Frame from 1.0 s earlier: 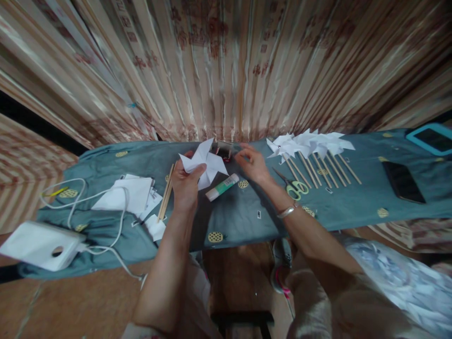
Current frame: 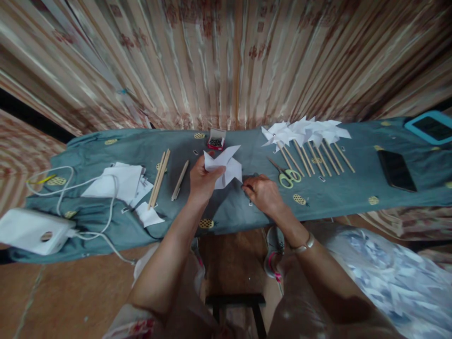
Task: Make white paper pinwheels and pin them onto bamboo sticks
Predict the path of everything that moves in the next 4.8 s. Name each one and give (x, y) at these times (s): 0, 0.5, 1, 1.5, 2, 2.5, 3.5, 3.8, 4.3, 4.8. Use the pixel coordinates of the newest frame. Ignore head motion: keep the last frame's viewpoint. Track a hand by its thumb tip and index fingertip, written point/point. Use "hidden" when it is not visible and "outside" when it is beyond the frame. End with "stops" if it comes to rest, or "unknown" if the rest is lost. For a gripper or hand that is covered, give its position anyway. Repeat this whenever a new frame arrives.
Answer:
white paper pinwheel: (224, 167) (232, 168) (242, 170) (252, 172) stops
metal thumbtack: (243, 186) (246, 185) (271, 171) (255, 175) stops
left hand: (226, 168)/(217, 156) (233, 170)/(223, 158) (244, 172)/(232, 159) (255, 175)/(244, 160) stops
right hand: (244, 187)/(243, 189) (250, 187)/(246, 191) (270, 172)/(271, 172) (256, 178)/(257, 179) stops

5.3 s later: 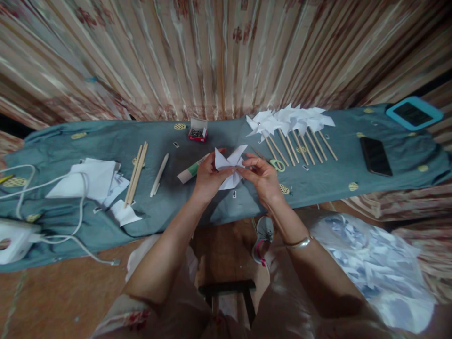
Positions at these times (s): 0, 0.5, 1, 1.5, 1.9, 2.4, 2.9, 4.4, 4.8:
left hand: (237, 169)/(226, 153) (237, 171)/(229, 158) (236, 171)/(231, 169) (235, 171)/(230, 169) (236, 172)/(231, 170) (236, 172)/(231, 171) (236, 172)/(229, 172) (235, 173)/(228, 170) (234, 172)/(228, 168)
right hand: (236, 169)/(242, 166) (236, 171)/(237, 164) (236, 172)/(237, 168) (235, 172)/(237, 169) (236, 173)/(237, 169) (236, 173)/(237, 169) (235, 173)/(237, 169) (233, 174)/(236, 175) (232, 174)/(234, 175)

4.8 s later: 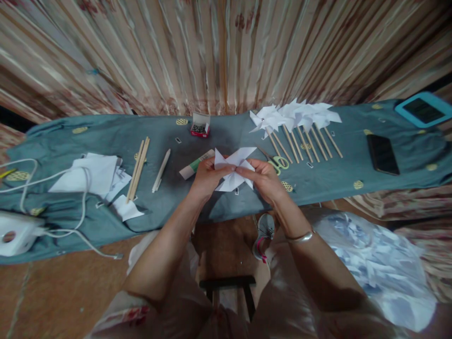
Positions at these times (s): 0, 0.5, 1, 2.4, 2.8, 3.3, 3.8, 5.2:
metal thumbtack: (235, 169) (233, 168) (229, 171) (231, 168) (235, 167) (239, 172) (241, 171) (247, 173)
bamboo stick: (139, 169) (139, 169) (139, 169) (139, 169) (139, 169) (139, 169) (139, 163) (142, 155)
left hand: (237, 169)/(231, 164) (234, 168)/(227, 165) (232, 171)/(224, 167) (165, 161)/(164, 154) (163, 165)/(164, 158) (166, 164)/(168, 160) (144, 162)/(144, 156) (147, 154)/(143, 145)
right hand: (235, 170)/(238, 171) (232, 169)/(231, 168) (228, 173)/(227, 169) (231, 169)/(230, 165) (235, 170)/(234, 164) (239, 173)/(238, 168) (241, 173)/(240, 167) (248, 176)/(243, 169)

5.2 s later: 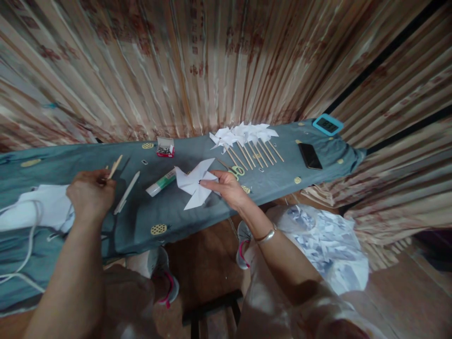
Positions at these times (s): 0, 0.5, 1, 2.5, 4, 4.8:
white paper pinwheel: (196, 183) (196, 188) (192, 205) (195, 208) (197, 208) (199, 192)
metal thumbtack: (200, 182) (198, 188) hidden hidden hidden (201, 192)
bamboo stick: (107, 181) (159, 192) (173, 208) (187, 217) (189, 217) (184, 223)
left hand: (112, 179)/(109, 172) (172, 187)/(173, 186) (182, 198)/(186, 200) (191, 211)/(182, 230) (191, 212)/(183, 230) (198, 204)/(201, 215)
right hand: (199, 184)/(199, 179) (196, 189)/(198, 184) (196, 205)/(196, 205) (206, 205)/(198, 198) (205, 205)/(200, 199) (198, 194)/(203, 194)

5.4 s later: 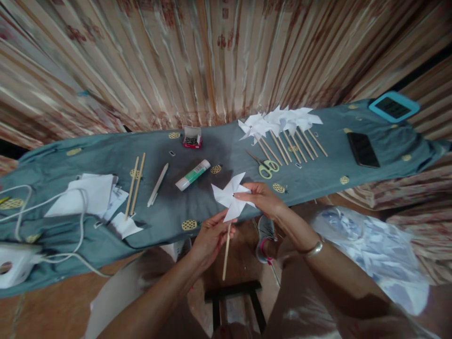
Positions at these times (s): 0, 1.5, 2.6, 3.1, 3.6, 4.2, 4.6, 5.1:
bamboo stick: (228, 238) (240, 243) (243, 241) (244, 240) stops
left hand: (237, 221)/(235, 212) (245, 227)/(241, 225) (247, 229)/(243, 224) (247, 229)/(244, 225) stops
right hand: (232, 198)/(235, 197) (233, 206)/(236, 203) (237, 204)/(241, 204) stops

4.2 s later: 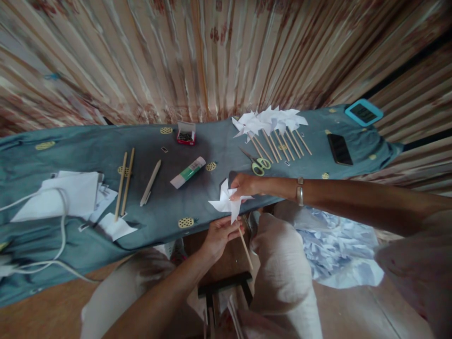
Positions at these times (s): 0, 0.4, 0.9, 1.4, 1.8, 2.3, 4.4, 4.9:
white paper pinwheel: (229, 200) (229, 199) (230, 200) (232, 197) (235, 184) (238, 174) (250, 165) (251, 156)
bamboo stick: (241, 234) (242, 234) (243, 235) (245, 233) (243, 220) (245, 206) hidden (236, 184)
left hand: (245, 222)/(241, 220) (245, 222)/(242, 220) (245, 222)/(243, 220) (249, 221)/(246, 220) (250, 209)/(245, 207) (252, 198)/(246, 196) unknown
right hand: (230, 200)/(235, 200) (230, 201)/(236, 200) (230, 202)/(235, 200) (232, 201)/(236, 198) (235, 188)/(237, 187) (239, 175)/(240, 178) (249, 160)/(252, 164) (260, 152)/(258, 157)

